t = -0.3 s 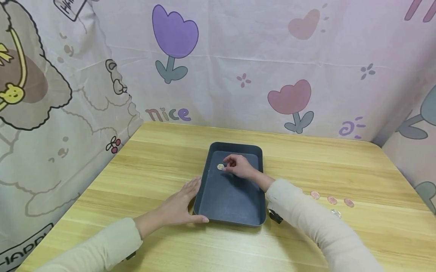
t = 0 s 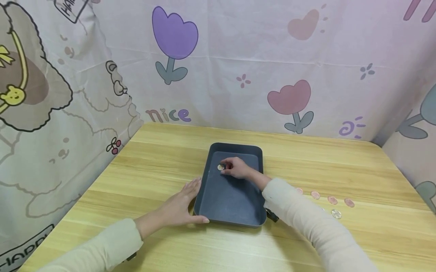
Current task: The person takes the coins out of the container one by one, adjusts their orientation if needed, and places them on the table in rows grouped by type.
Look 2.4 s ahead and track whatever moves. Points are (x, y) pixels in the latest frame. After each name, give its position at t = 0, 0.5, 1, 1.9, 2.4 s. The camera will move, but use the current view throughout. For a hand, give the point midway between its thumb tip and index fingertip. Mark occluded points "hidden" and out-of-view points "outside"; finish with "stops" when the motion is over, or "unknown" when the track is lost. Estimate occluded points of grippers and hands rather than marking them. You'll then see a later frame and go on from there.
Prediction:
gold coin: (221, 167) (219, 174) (218, 179) (224, 186) (234, 184)
right hand: (216, 168) (216, 175) (213, 180) (219, 188) (232, 184)

